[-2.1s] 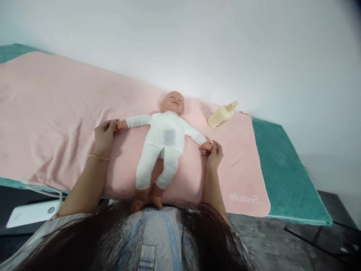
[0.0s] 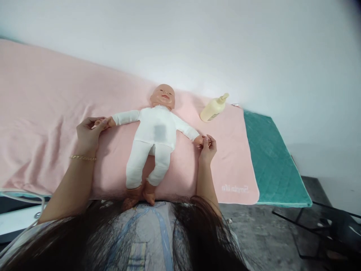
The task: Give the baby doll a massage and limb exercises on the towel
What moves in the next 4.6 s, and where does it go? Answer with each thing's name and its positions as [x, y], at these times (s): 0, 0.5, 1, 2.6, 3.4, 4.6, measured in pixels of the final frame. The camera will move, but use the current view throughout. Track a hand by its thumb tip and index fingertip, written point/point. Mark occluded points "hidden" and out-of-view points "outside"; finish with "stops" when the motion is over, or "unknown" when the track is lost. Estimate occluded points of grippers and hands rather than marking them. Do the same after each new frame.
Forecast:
left hand: [108, 122]/[105, 119] [100, 118]/[103, 116] [103, 119]/[102, 114] [97, 123]/[86, 115] [126, 171]/[127, 165] [130, 200]/[122, 184]

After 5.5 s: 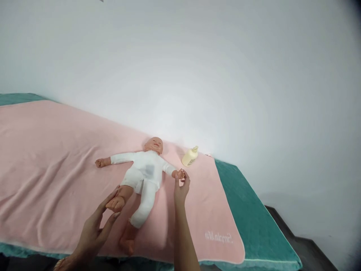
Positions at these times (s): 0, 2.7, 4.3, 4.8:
right hand: [178, 175]/[183, 170] [178, 172]/[181, 167] [187, 176]/[186, 176] [187, 176]/[185, 176]

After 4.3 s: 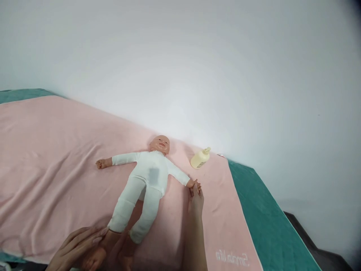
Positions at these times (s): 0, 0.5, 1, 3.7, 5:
right hand: [196, 183]/[194, 181] [196, 184]/[194, 181] [187, 179]/[189, 173] [160, 182]/[158, 172] [195, 180]/[194, 180]

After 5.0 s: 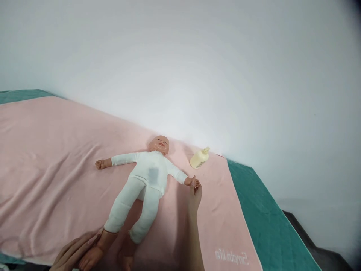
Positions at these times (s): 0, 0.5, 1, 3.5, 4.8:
right hand: [194, 179]/[193, 180] [194, 180]/[193, 182] [160, 185]/[160, 177] [183, 176]/[185, 171] [194, 180]/[194, 179]

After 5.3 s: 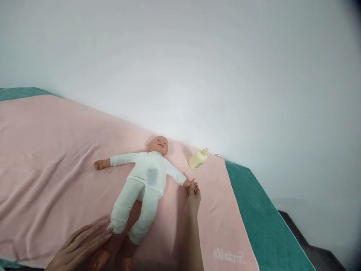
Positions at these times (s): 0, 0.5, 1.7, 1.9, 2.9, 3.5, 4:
right hand: [194, 182]/[191, 181] [163, 185]/[163, 176] [187, 197]/[193, 191] [155, 239]/[158, 220] outside/[127, 252] [143, 264]/[146, 245] [163, 217]/[164, 200]

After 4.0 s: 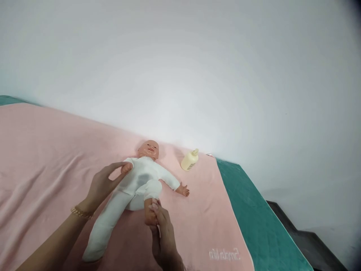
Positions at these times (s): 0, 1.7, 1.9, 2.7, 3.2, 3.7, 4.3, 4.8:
right hand: [154, 225]/[153, 207] outside/[126, 256] outside/[131, 244] [132, 235]/[139, 208] outside/[121, 257] outside/[118, 262] [133, 234]/[131, 215] [134, 237]/[138, 211]

